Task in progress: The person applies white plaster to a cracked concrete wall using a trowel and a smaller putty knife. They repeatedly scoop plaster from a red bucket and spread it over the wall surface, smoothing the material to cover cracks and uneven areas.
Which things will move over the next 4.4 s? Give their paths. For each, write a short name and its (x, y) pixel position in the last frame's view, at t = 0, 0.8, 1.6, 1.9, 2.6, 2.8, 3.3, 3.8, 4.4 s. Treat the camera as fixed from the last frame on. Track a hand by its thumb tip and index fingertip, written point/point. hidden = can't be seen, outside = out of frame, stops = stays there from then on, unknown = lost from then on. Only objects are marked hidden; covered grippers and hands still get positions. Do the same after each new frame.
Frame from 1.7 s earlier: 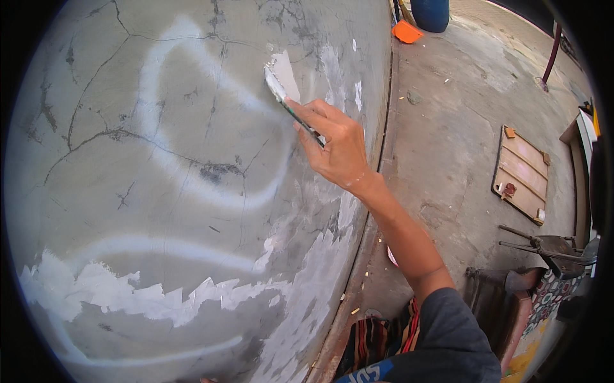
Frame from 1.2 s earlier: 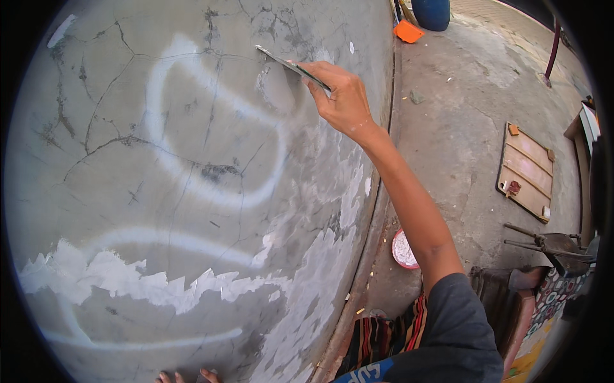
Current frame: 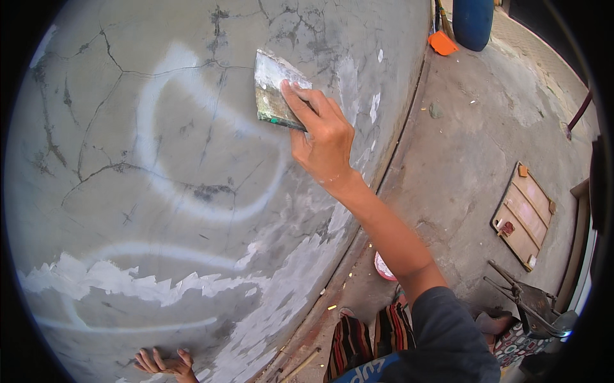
wide rectangular metal trowel with green edge: (280, 88) (267, 99) (280, 72) (281, 53) (300, 91) (305, 107) (282, 148) (398, 246) (415, 304)
left hand: (181, 347)/(153, 347) (179, 351)/(152, 351) (184, 351)/(154, 351) (185, 352)/(156, 352) (183, 350)/(157, 349) (176, 351)/(153, 351) (176, 351)/(151, 350) (363, 347)/(353, 336) (357, 373)/(360, 363)
right hand: (301, 124)/(285, 87) (304, 112)/(292, 91) (285, 91)/(291, 80) (323, 74)/(290, 53) (337, 106)/(299, 81) (341, 109)/(310, 89) (318, 155)/(295, 132) (404, 251)/(399, 249) (418, 305)/(416, 303)

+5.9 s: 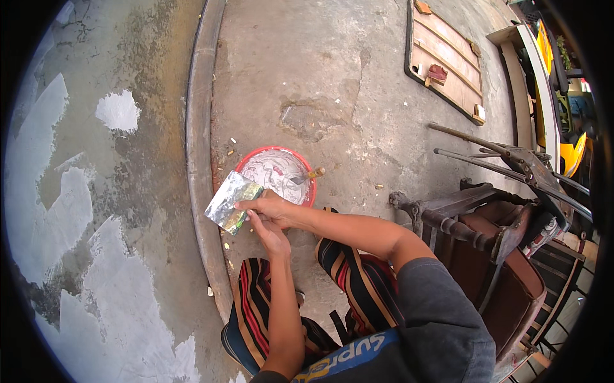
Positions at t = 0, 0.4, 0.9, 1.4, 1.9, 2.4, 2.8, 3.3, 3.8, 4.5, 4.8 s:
wide rectangular metal trowel with green edge: (234, 202) (225, 191) (228, 207) (241, 194) (267, 192) (270, 192) (284, 192) (276, 193) (277, 193) (258, 200) (262, 203)
putty knife with yellow handle: (307, 176) (307, 176) (307, 173) (301, 171) (305, 183) (308, 183) (306, 184) (307, 186) (298, 190) (297, 182) (301, 180)
left hand: (253, 213)/(257, 200) (224, 204)/(223, 189) (226, 218)/(225, 205) (240, 203)/(240, 193) (265, 198)/(270, 191) (271, 199)/(272, 191) (280, 199)/(282, 191) (276, 199)/(277, 191) (277, 198)/(279, 192) (257, 206)/(257, 208) (257, 207)/(261, 209)
right hand: (238, 203)/(243, 206) (271, 170)/(279, 159) (316, 167)/(314, 163) (317, 174)/(311, 161) (317, 185)/(310, 178) (322, 185)/(313, 178) (320, 187)/(311, 181) (322, 188)/(314, 182) (311, 191)/(302, 184) (314, 186)/(306, 178) (313, 181)/(307, 173)

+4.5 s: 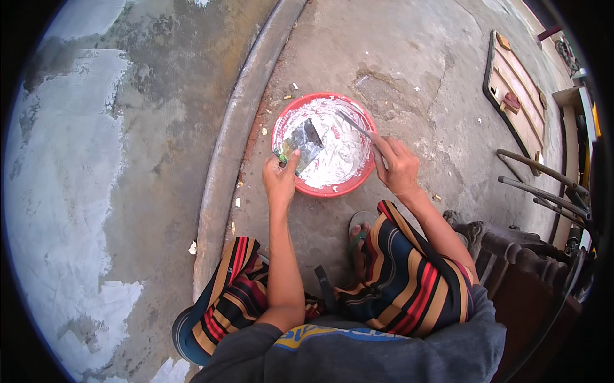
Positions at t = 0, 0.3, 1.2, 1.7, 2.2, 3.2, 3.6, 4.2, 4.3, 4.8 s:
wide rectangular metal trowel with green edge: (300, 146) (305, 148) (330, 158) (319, 152) (309, 151) (293, 146) (303, 150) (311, 145) stops
putty knife with yellow handle: (362, 130) (364, 137) (355, 149) (372, 120) (370, 131) (363, 145) (367, 138) (361, 143) (364, 139) (363, 135)
left hand: (298, 151)/(295, 158) (298, 149)/(301, 158) (323, 154)/(324, 160) (300, 161)/(310, 147) (298, 154)/(277, 128) (291, 148)/(282, 137) (302, 149)/(299, 140) (312, 150)/(313, 157) (311, 152)/(312, 161) (313, 151)/(313, 155)
right hand: (377, 150)/(371, 135) (375, 147)/(370, 138) (367, 147)/(357, 152) (381, 139)/(380, 122) (379, 149)/(378, 133) (374, 153)/(370, 140) (376, 153)/(373, 139) (374, 163)/(369, 145) (377, 158)/(373, 140) (375, 153)/(372, 135)

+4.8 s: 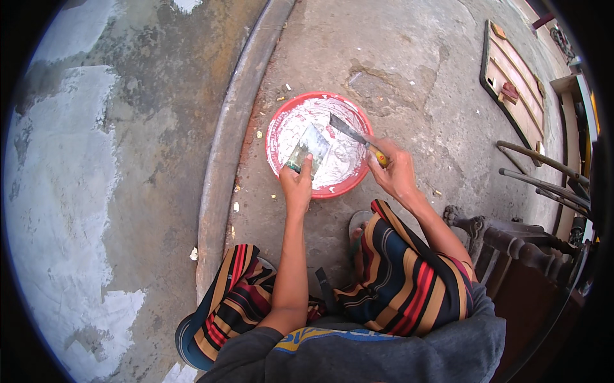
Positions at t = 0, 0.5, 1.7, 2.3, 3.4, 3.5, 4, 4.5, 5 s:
wide rectangular metal trowel with green edge: (308, 150) (290, 152) (315, 158) (300, 152) (257, 177) stops
putty knife with yellow handle: (358, 137) (355, 150) (367, 119) (359, 142) (352, 141) (352, 142) (341, 152) (323, 162) (314, 162)
left hand: (308, 156)/(309, 160) (290, 154)/(283, 144) (315, 159)/(315, 152) (302, 167)/(308, 161) (244, 168)/(253, 150) (245, 166)/(254, 146) (246, 163)/(254, 142) (245, 166)/(253, 146) (247, 166)/(254, 147)
right hand: (370, 156)/(367, 137) (372, 160)/(365, 149) (377, 141)/(375, 125) (378, 151)/(369, 142) (360, 145)/(361, 139) (359, 146)/(358, 139) (351, 159)/(345, 149) (337, 169)/(328, 158) (327, 167)/(317, 156)

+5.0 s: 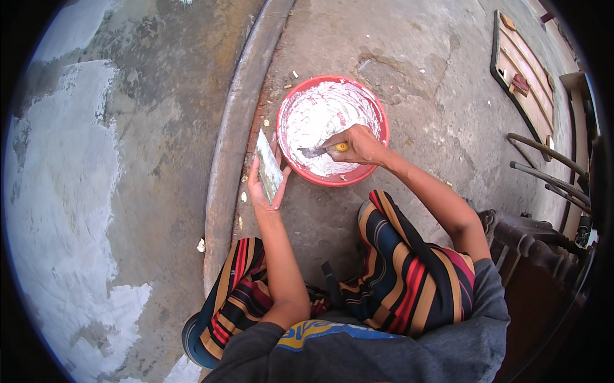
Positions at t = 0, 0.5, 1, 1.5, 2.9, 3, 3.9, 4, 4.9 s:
wide rectangular metal trowel with green edge: (269, 166) (266, 166) (268, 169) (268, 171) (280, 142) (291, 137) (312, 132) stops
putty knife with yellow handle: (323, 150) (329, 138) (338, 150) (326, 153) (352, 98) (350, 108) (369, 132) (389, 126) (392, 133)
left hand: (254, 155)/(262, 136) (252, 157)/(262, 141) (255, 160)/(264, 145) (256, 160)/(264, 143) (269, 135)/(266, 127) (276, 131)/(273, 121) (299, 124)/(301, 105) (299, 121)/(300, 102) (295, 126)/(287, 111)
right hand: (337, 156)/(327, 145) (341, 140)/(334, 132) (350, 155)/(344, 145) (335, 155)/(330, 149) (380, 118)/(365, 102) (374, 125)/(359, 110) (397, 141)/(387, 132) (406, 140)/(400, 127) (400, 137)/(400, 136)

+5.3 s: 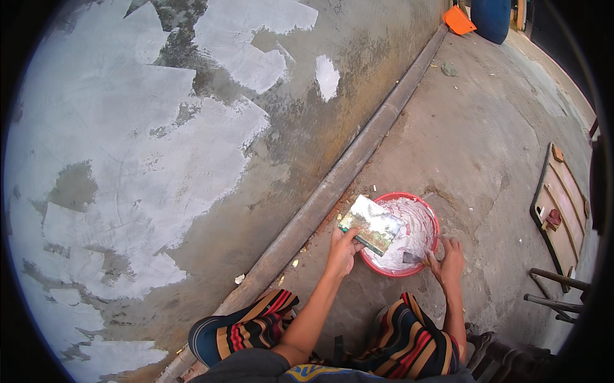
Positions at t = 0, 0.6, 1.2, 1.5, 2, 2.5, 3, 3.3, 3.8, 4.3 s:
wide rectangular metal trowel with green edge: (370, 225) (367, 167) (383, 115) (369, 93) (337, 54) (309, 71) (351, 63) (348, 66) (312, 69) (312, 62)
putty knife with yellow handle: (420, 259) (415, 258) (406, 258) stops
left hand: (360, 226)/(354, 213) (363, 183)/(356, 175) (328, 181)/(327, 178) (310, 176)/(309, 172) (309, 176)/(309, 173) (316, 178)/(316, 175) (327, 178)/(330, 175) (316, 179)/(317, 177) (313, 176)/(315, 174) (320, 178)/(321, 176)
right hand: (428, 255)/(436, 239) (380, 176)/(370, 176) (388, 121)/(384, 113) (367, 96)/(366, 97) (336, 64)/(342, 70) (313, 96)/(315, 82) (353, 71)/(355, 68) (348, 72)/(349, 68) (315, 81)/(320, 79) (313, 75)/(316, 66)

